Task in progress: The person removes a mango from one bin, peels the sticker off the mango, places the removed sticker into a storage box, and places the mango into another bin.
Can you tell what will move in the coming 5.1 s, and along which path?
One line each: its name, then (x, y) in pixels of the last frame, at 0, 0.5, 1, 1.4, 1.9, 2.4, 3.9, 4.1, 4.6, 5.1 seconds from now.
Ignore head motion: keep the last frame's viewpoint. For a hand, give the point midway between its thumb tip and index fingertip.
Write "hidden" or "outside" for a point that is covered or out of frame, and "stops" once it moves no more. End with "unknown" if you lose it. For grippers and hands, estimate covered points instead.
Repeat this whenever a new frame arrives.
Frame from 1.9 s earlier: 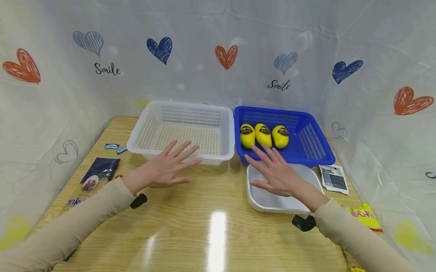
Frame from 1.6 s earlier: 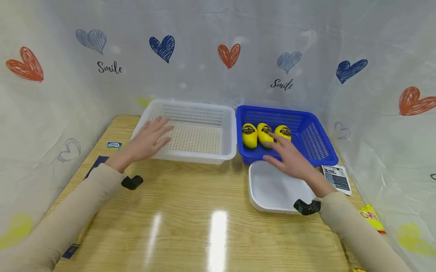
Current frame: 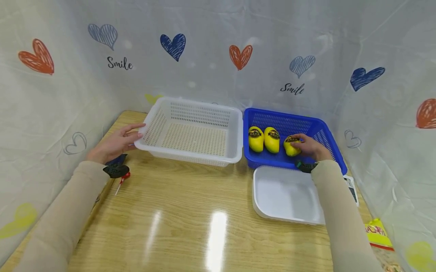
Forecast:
yellow mango: (292, 146) (280, 134) (225, 195) (214, 198) (211, 192) stops
black and gold sticker: (292, 140) (281, 128) (222, 191) (213, 192) (212, 186) (213, 186) (252, 171) (268, 182) (266, 189) (265, 189)
left hand: (141, 130) (141, 129) (141, 130) (142, 130) (140, 126) (197, 183) (212, 191) stops
right hand: (290, 141) (280, 129) (223, 191) (213, 195) (211, 189) (221, 180) (255, 174) (268, 183) (265, 188) (265, 190)

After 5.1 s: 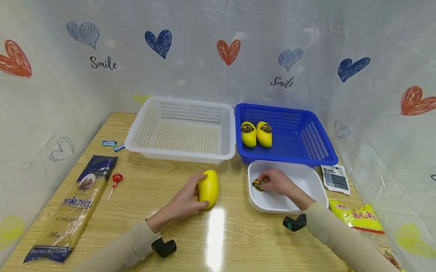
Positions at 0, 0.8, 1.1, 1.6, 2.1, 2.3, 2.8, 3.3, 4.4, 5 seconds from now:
yellow mango: (208, 189) (215, 193) (214, 195) (208, 193) (204, 133) (202, 141) (197, 144) (201, 143) stops
left hand: (206, 189) (209, 190) (207, 190) (169, 150) (132, 136) stops
right hand: (259, 185) (228, 185) (213, 190) (203, 187) (200, 127) (196, 135) (192, 140) (218, 137) (264, 131) (263, 134)

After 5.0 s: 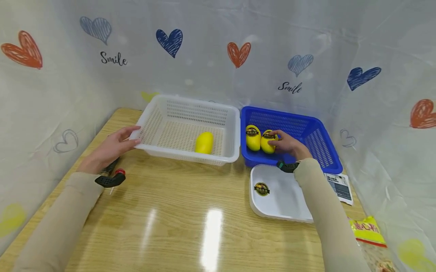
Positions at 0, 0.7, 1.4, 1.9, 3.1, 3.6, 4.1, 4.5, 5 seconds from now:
yellow mango: (269, 142) (275, 138) (230, 195) (210, 196) (209, 188) (208, 191) stops
black and gold sticker: (270, 136) (275, 131) (227, 190) (208, 191) (208, 180) (206, 186) (208, 187) (227, 175) (276, 187)
left hand: (138, 134) (138, 134) (138, 134) (138, 134) (204, 186) (206, 185) stops
right hand: (268, 138) (273, 134) (227, 192) (207, 194) (212, 183) (210, 185) (211, 183) (227, 175) (274, 185)

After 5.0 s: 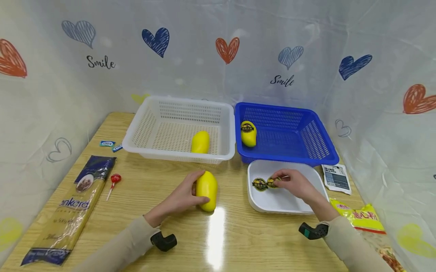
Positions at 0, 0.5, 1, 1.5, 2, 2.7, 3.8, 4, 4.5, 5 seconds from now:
yellow mango: (206, 191) (207, 192) (207, 192) (206, 192) (208, 195) (208, 196) (210, 141) (204, 144) (201, 143) (206, 143)
left hand: (206, 185) (206, 184) (206, 185) (206, 185) (207, 189) (174, 161) (131, 138) stops
right hand: (271, 180) (273, 185) (274, 187) (273, 185) (226, 195) (205, 197) (202, 140) (198, 139) (197, 139) (236, 129)

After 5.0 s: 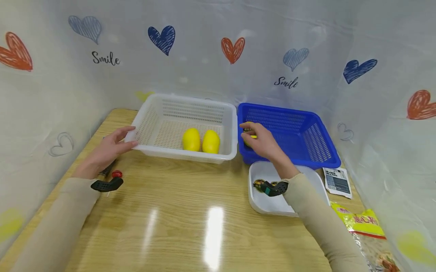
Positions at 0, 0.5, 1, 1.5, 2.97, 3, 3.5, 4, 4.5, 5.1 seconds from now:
yellow mango: (250, 134) (250, 134) (251, 134) (254, 135) (216, 200) (216, 200) (214, 194) (212, 194) stops
black and gold sticker: (249, 128) (248, 128) (250, 128) (252, 128) (214, 196) (214, 195) (212, 188) (209, 189) (208, 187) (216, 180)
left hand: (133, 134) (134, 135) (133, 135) (133, 135) (133, 135) (133, 135) (132, 131) (198, 190) (207, 191) (208, 191)
right hand: (239, 129) (251, 128) (248, 132) (250, 131) (212, 199) (212, 198) (211, 187) (215, 187) (211, 188) (221, 175)

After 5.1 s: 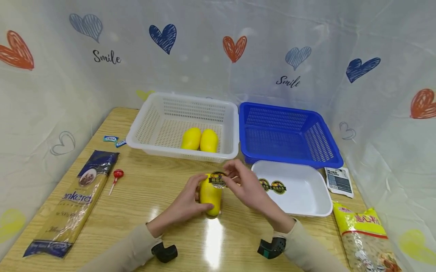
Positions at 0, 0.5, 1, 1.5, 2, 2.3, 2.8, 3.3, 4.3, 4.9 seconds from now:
yellow mango: (211, 195) (211, 195) (211, 195) (211, 195) (213, 196) (219, 199) (217, 203) (215, 201) (178, 139) (167, 138)
black and gold sticker: (218, 180) (287, 182) (295, 188) stops
left hand: (210, 191) (209, 191) (209, 191) (210, 191) (212, 192) (217, 196) (195, 178) (136, 128) stops
right hand: (222, 175) (285, 180) (293, 188) (292, 190) (273, 178) (237, 195) (217, 202) (212, 203) (175, 137) (162, 136)

